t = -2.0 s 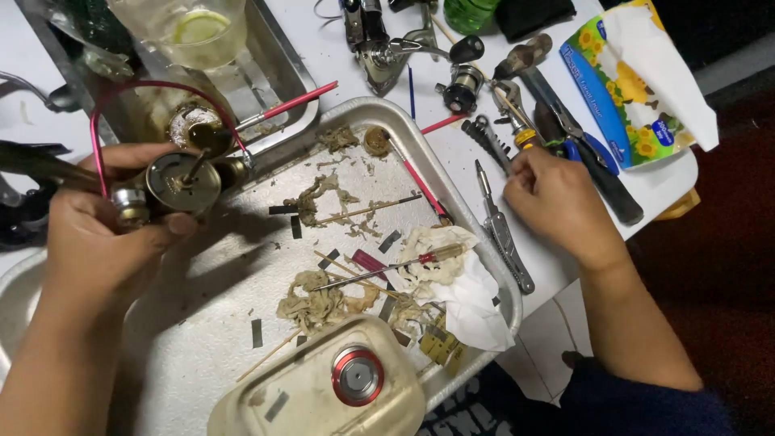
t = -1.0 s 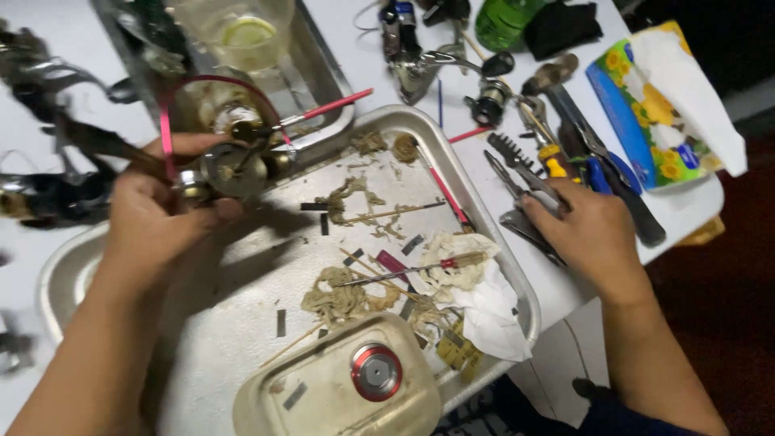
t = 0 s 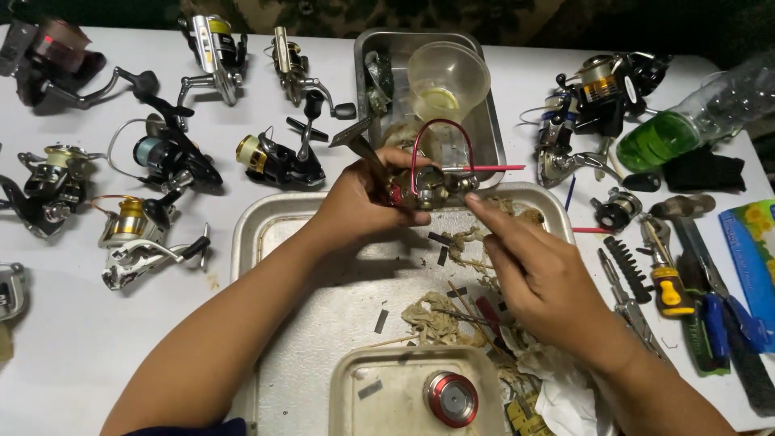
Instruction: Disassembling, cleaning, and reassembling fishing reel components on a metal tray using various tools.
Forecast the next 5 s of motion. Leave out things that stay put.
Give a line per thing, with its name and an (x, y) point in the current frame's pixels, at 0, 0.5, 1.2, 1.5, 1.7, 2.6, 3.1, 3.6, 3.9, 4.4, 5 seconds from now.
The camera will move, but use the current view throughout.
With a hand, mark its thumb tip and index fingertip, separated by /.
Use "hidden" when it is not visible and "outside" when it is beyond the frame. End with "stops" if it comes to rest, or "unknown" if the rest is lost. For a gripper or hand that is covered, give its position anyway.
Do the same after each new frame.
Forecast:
left hand: (431, 223)/(425, 172) (428, 221)/(422, 169) (425, 226)/(423, 174) (426, 221)/(420, 166) (430, 221)/(423, 171) (427, 217)/(424, 168) (422, 209)/(425, 169) (430, 229)/(429, 172) (428, 226)/(423, 165) stops
right hand: (490, 250)/(469, 199) (474, 261)/(451, 203) (492, 252)/(462, 202) (473, 259)/(454, 203) (463, 270)/(451, 209) (461, 270)/(448, 209) (459, 279)/(451, 214) (471, 261)/(451, 210) (483, 249)/(462, 201) (460, 270)/(450, 214) (470, 255)/(459, 204)

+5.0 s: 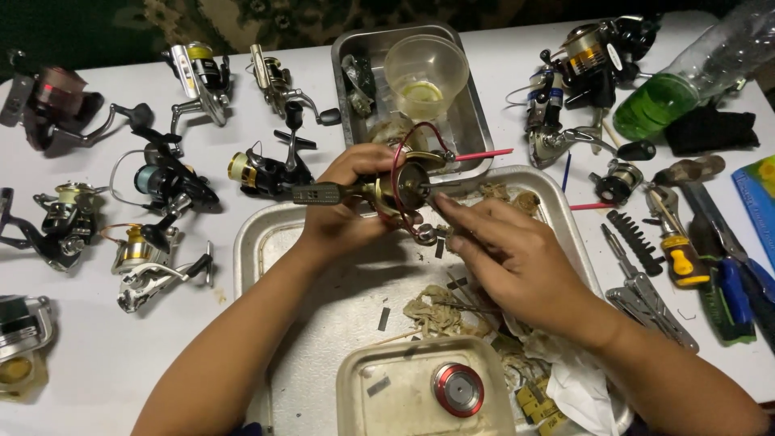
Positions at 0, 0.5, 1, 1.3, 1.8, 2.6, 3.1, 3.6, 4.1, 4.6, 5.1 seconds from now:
right hand: (457, 245)/(441, 195) (448, 263)/(432, 206) (455, 244)/(439, 196) (442, 268)/(432, 207) (463, 238)/(446, 194) (485, 229)/(443, 196) (448, 264)/(430, 208) (488, 233)/(448, 201) (439, 278)/(427, 216) (469, 241)/(444, 205) (447, 271)/(424, 219)

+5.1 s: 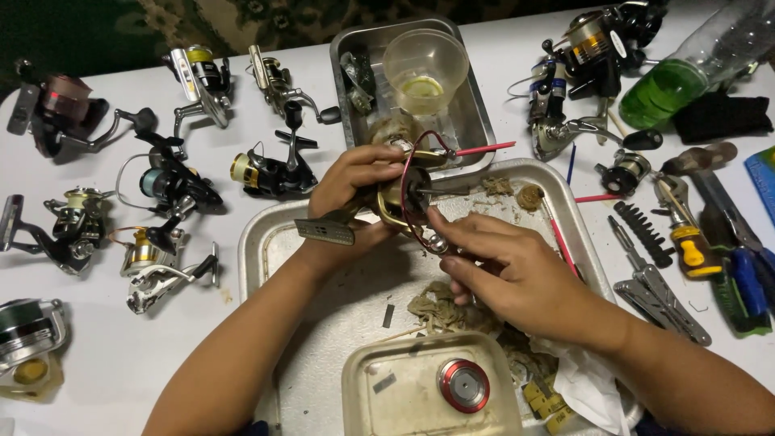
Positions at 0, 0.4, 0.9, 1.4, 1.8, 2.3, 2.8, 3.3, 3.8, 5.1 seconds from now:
gold spinning reel with red bail: (398, 194) (400, 198) (399, 202) (401, 205) (401, 207) (393, 183) (355, 134) (355, 146) (374, 151) (373, 177)
small silver wrench: (460, 254) (469, 254) hidden hidden hidden (502, 206) (633, 268) (628, 267) (620, 260) (539, 269)
left hand: (412, 212)/(398, 170) (420, 225)/(412, 165) (419, 234)/(416, 172) (417, 238)/(420, 179) (413, 240)/(418, 182) (414, 213)/(403, 152) (360, 151)/(337, 122) (346, 147)/(347, 123) (354, 156)/(367, 128) (378, 172)/(369, 161)
right hand: (447, 268)/(423, 216) (456, 266)/(428, 217) (468, 265)/(430, 221) (472, 267)/(433, 224) (476, 266)/(433, 226) (498, 229)/(468, 189) (648, 286)/(643, 252) (642, 278)/(638, 250) (637, 274)/(637, 248) (513, 304)/(502, 273)

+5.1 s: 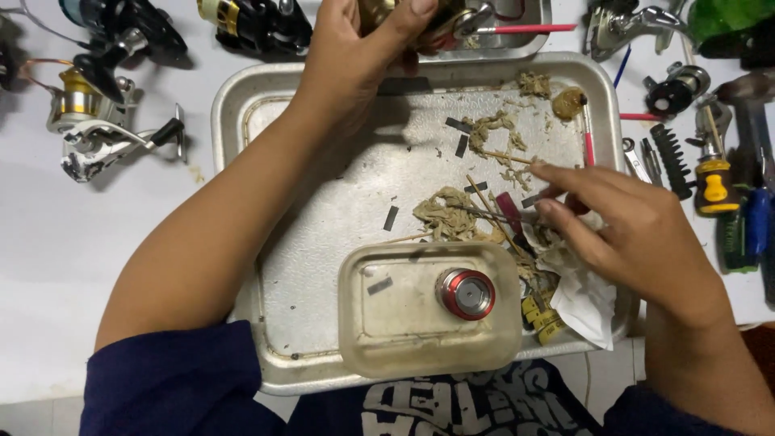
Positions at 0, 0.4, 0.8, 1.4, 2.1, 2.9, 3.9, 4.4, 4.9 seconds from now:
gold spinning reel with red bail: (412, 19) (415, 17) (465, 74) (471, 86) (472, 87) (476, 95) (463, 79) (485, 81) (477, 80)
left hand: (426, 5)/outside outside (449, 29)/(454, 45) (451, 50)/(486, 31) (451, 48)/(482, 30) (460, 49)/(486, 28) (443, 34)/(455, 44) (451, 16)/(491, 37) (501, 110)/(494, 55)
right hand: (543, 212)/(537, 177) (538, 192)/(536, 143) (504, 150)/(486, 130) outside outside (576, 90)/(584, 42) (534, 77)/(524, 51) (533, 72)/(527, 60) (548, 8)/(521, 25)

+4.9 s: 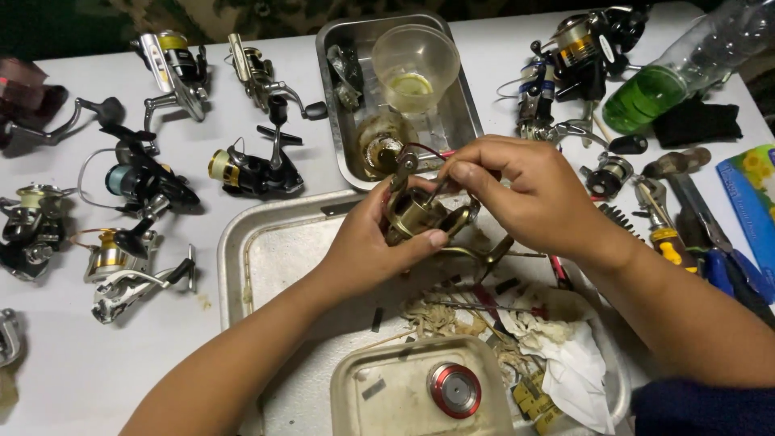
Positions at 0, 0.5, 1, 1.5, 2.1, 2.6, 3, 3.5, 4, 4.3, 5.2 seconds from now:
gold spinning reel with red bail: (418, 216) (384, 179) (360, 193) (357, 199) (331, 191) (337, 189) (363, 209) (375, 221) (402, 239) stops
left hand: (441, 235)/(432, 192) (411, 208)/(398, 150) (380, 189)/(363, 173) (372, 197)/(359, 186) (335, 177)/(328, 170) (357, 186)/(342, 171) (392, 220)/(376, 194) (408, 232)/(394, 201) (430, 253)/(416, 223) (432, 252)/(420, 228) (432, 255)/(417, 235)
right hand: (455, 168)/(442, 176) (517, 139)/(512, 166) (456, 277)/(457, 267) (459, 277)/(463, 273) (382, 330)/(359, 321) (431, 269)/(406, 247) (477, 241)/(486, 236) (462, 210)/(453, 198) (439, 222)/(434, 212) (428, 231)/(424, 217) (432, 223)/(428, 229)

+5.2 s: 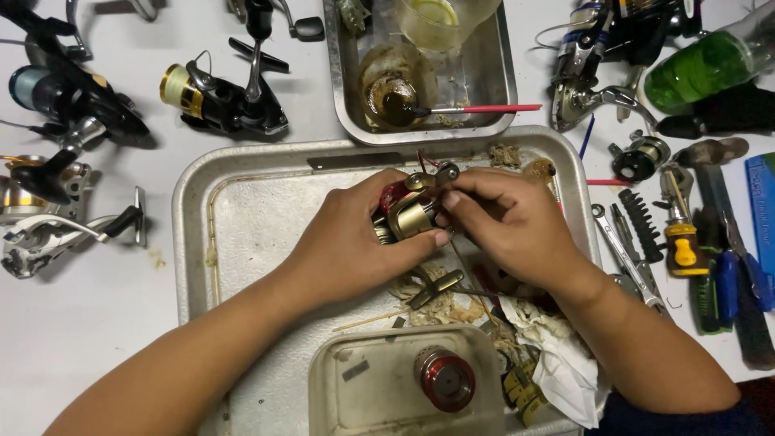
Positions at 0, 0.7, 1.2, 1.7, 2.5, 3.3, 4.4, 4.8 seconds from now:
left hand: (444, 238)/(425, 210) (445, 237)/(426, 196) (443, 239)/(432, 206) (444, 236)/(439, 188) (443, 236)/(437, 193) (446, 235)/(427, 189) stops
right hand: (446, 197)/(438, 203) (441, 203)/(432, 185) (436, 209)/(428, 185) (437, 206)/(429, 180) (444, 203)/(442, 166) (456, 188)/(454, 165) (471, 181)/(468, 171) (459, 190)/(456, 171)

